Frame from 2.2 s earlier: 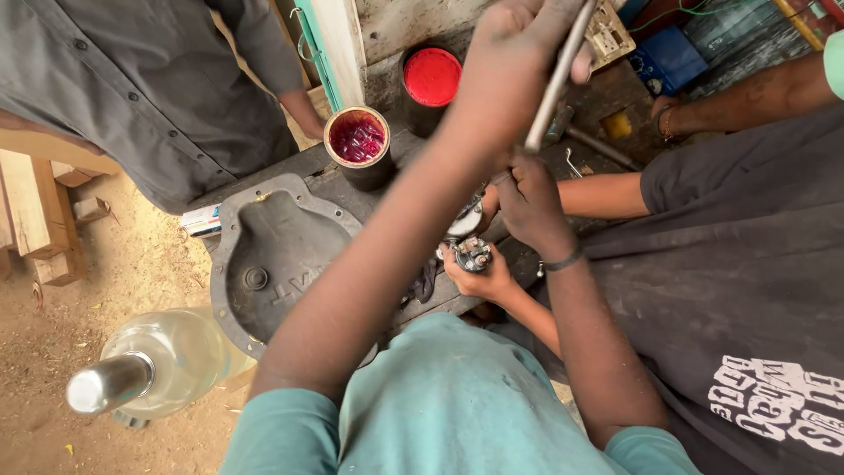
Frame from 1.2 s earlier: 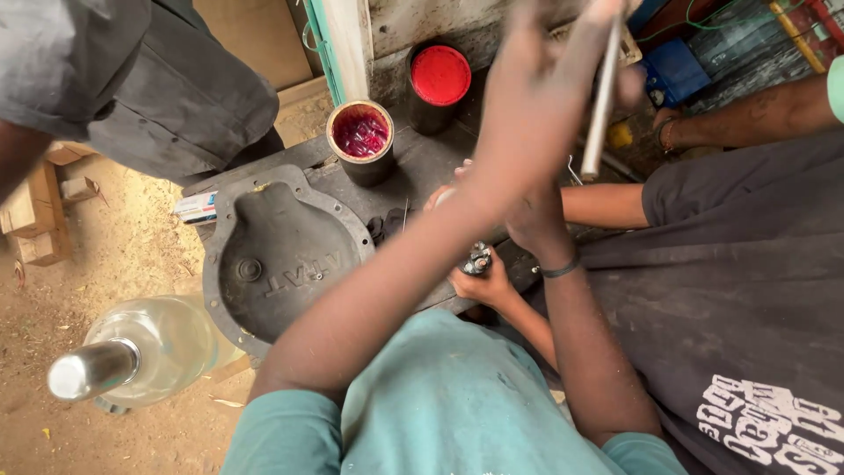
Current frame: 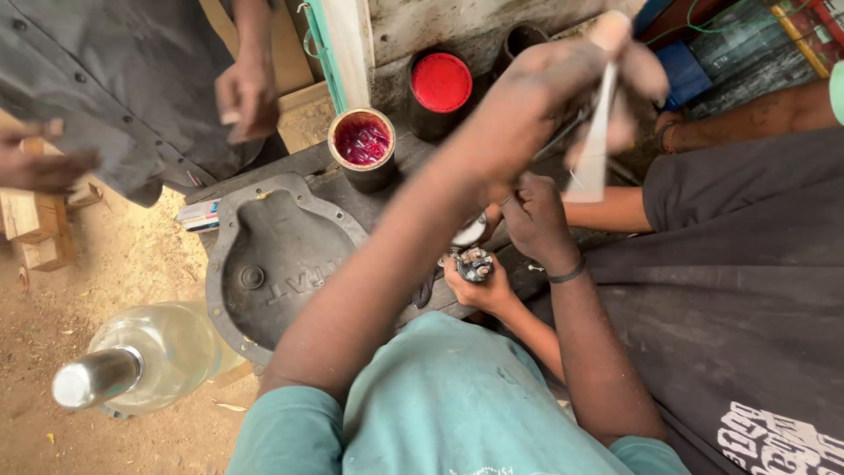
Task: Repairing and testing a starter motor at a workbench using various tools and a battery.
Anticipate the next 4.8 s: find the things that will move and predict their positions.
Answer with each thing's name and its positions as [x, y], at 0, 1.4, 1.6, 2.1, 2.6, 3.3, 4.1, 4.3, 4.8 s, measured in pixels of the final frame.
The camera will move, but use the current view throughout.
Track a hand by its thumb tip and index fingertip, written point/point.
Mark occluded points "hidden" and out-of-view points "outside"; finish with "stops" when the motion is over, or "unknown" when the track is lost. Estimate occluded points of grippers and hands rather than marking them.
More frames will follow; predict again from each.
steel T-handle socket wrench: [583, 119] [561, 113] [562, 120] [576, 123] [601, 103] [597, 100] [583, 113] [595, 86] [569, 118]
left hand: [600, 53]/[640, 97] [524, 33]/[589, 69] [548, 29]/[599, 74] [584, 108]/[604, 64] [580, 71]/outside [588, 65]/[591, 19] [641, 101]/[620, 23] [571, 40]/[640, 4] [628, 167]/[619, 76]
right hand: [494, 187]/[498, 193] [476, 227]/[489, 219] [474, 227]/[480, 206] [486, 214]/[478, 183] [492, 205]/[490, 173] [507, 193]/[504, 187] [492, 197]/[494, 172] [500, 175]/[503, 172] [491, 197]/[516, 153]

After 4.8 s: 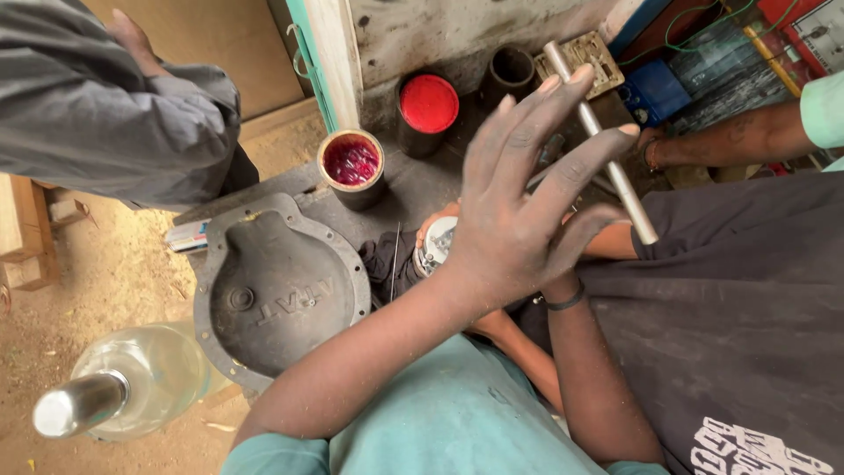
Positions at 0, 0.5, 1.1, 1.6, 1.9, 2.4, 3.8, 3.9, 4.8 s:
steel T-handle socket wrench: [570, 158] [554, 158] [567, 172] [545, 161] [548, 177] [534, 158] [575, 232] [581, 228] [592, 196]
left hand: [632, 209]/[624, 130] [528, 131]/[588, 151] [610, 200]/[592, 104] [535, 119]/[530, 78] [568, 182]/[575, 117] [524, 143]/[517, 109] [580, 213]/[621, 205] [574, 193]/[619, 209] [599, 103]/[620, 142]
right hand: [493, 228]/[515, 187] [482, 234]/[493, 220] [477, 228]/[508, 191] [470, 235]/[482, 200] [467, 239]/[489, 201] [465, 243]/[473, 211] [743, 146]/[665, 237] [740, 159]/[659, 245] [714, 216]/[611, 173]

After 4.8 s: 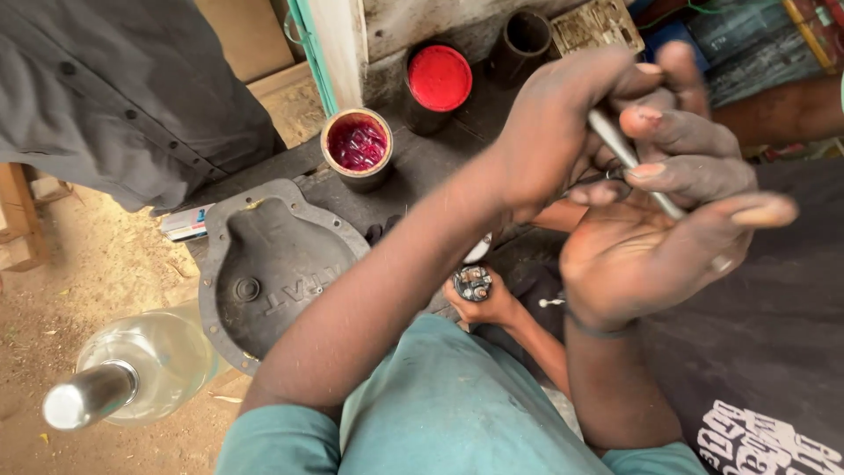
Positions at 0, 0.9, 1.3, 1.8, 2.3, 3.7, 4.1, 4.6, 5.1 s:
steel T-handle socket wrench: [620, 169] [616, 161] [635, 136] [620, 138] [536, 226] [527, 148] [549, 131] [552, 133] [575, 127]
left hand: [631, 55]/[652, 101] [714, 118]/[720, 112] [717, 167]/[704, 134] [698, 197]/[676, 136] [587, 188]/[623, 214] [535, 86]/[554, 113] [494, 193]/[505, 177] [500, 194]/[509, 179] [502, 191]/[509, 177]
right hand: [777, 202]/[649, 146] [533, 232]/[524, 220] [524, 230]/[533, 203] [502, 237]/[531, 187] [541, 233]/[545, 186] [552, 114]/[605, 114] [638, 82]/[636, 78] [647, 61]/[628, 67] [665, 63]/[626, 59]

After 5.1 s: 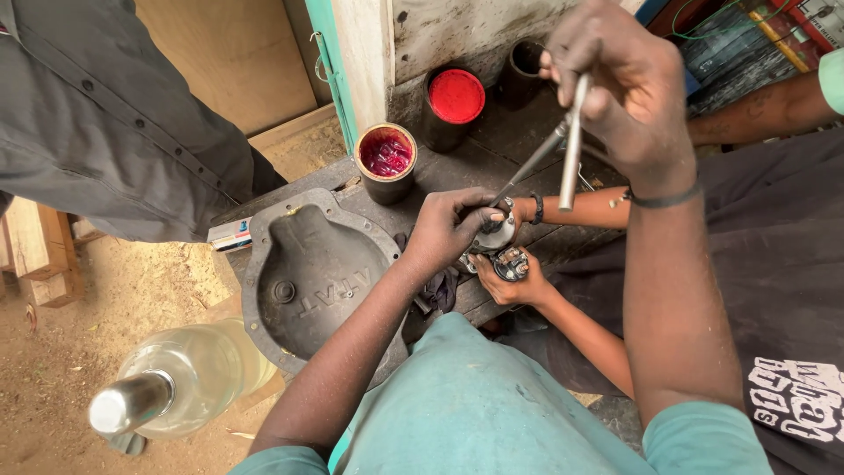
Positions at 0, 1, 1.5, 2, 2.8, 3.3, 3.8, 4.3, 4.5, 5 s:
steel T-handle socket wrench: [543, 152] [532, 158] [548, 141] [533, 139] [537, 171] [537, 180] [584, 138] [426, 300] [430, 280] [422, 280]
small metal nut: [351, 293] [351, 293] [351, 293] [351, 293] [351, 293] [351, 293] [351, 293] [323, 350] [318, 351] [306, 377]
left hand: [492, 214]/[497, 200] [488, 211]/[496, 205] [505, 193]/[509, 179] [502, 204]/[501, 193] [500, 224]/[497, 217] [497, 229]/[488, 222] [404, 262]/[403, 245] [343, 331]/[339, 326] [341, 329]/[337, 325] [342, 351]/[340, 340]
right hand: [591, 100]/[570, 94] [548, 101]/[520, 123] [598, 43]/[582, 91] [587, 67]/[574, 104] [604, 64]/[587, 146] [616, 54]/[575, 135] [508, 125]/[500, 182] [381, 237]/[397, 265] [392, 205]/[400, 235] [395, 260]/[396, 253]

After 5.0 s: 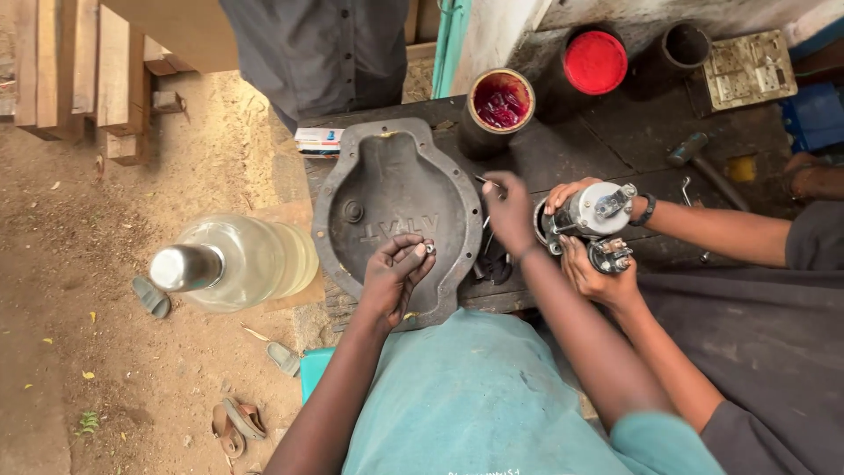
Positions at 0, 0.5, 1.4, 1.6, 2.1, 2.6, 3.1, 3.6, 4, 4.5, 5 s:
steel T-handle socket wrench: [485, 222] [453, 231] stops
small metal nut: [429, 247] [506, 310] [583, 286] [579, 281] [576, 271] [618, 207] stops
wooden tool drawer: hidden hidden hidden hidden hidden hidden hidden [609, 282] [586, 293] [616, 289] [616, 289]
left hand: [421, 250]/[420, 241] [482, 296]/[481, 286] [542, 292]/[548, 269] [543, 288]/[552, 265] [553, 274]/[556, 259] [569, 242]/[570, 226] [585, 237]/[587, 223] [600, 211]/[596, 199] [577, 207]/[565, 197] [577, 204]/[568, 191] [590, 205]/[585, 193]
right hand: [486, 187]/[486, 182] [495, 307]/[496, 291] [557, 282]/[563, 269] [556, 279]/[563, 267] [564, 281]/[572, 277] [602, 274]/[594, 276] [607, 273]/[569, 283] [618, 277]/[586, 282] [610, 314]/[588, 321] [615, 303]/[620, 305] [581, 296]/[582, 299]

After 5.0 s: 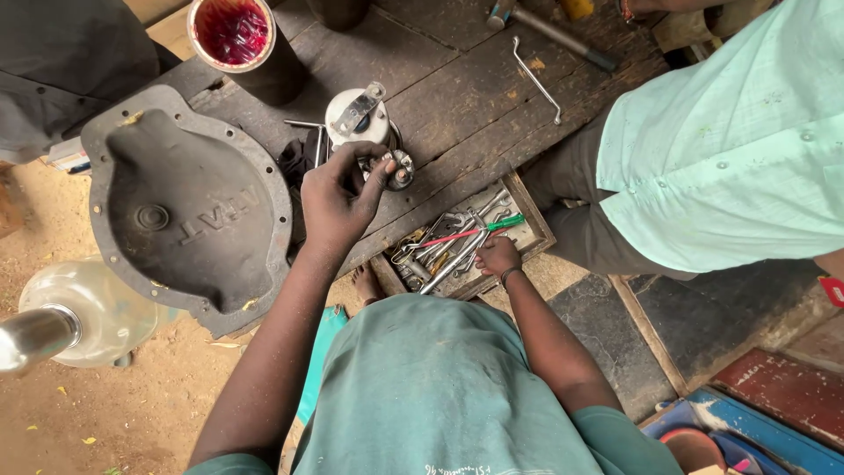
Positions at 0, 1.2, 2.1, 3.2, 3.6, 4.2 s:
large double-ended ring spanner: hidden [481, 255] [518, 281] [455, 254] [437, 216] [407, 180]
left hand: [389, 164]/[380, 150] [371, 157]/[363, 148] [395, 212]/[392, 195] [357, 256]/[364, 249] [359, 252]/[356, 247] [354, 250]/[351, 245]
right hand: [475, 249]/[477, 251] [482, 256]/[481, 260] [512, 308]/[511, 289] [469, 244]/[452, 252] [436, 205]/[437, 218] [400, 171]/[404, 194]

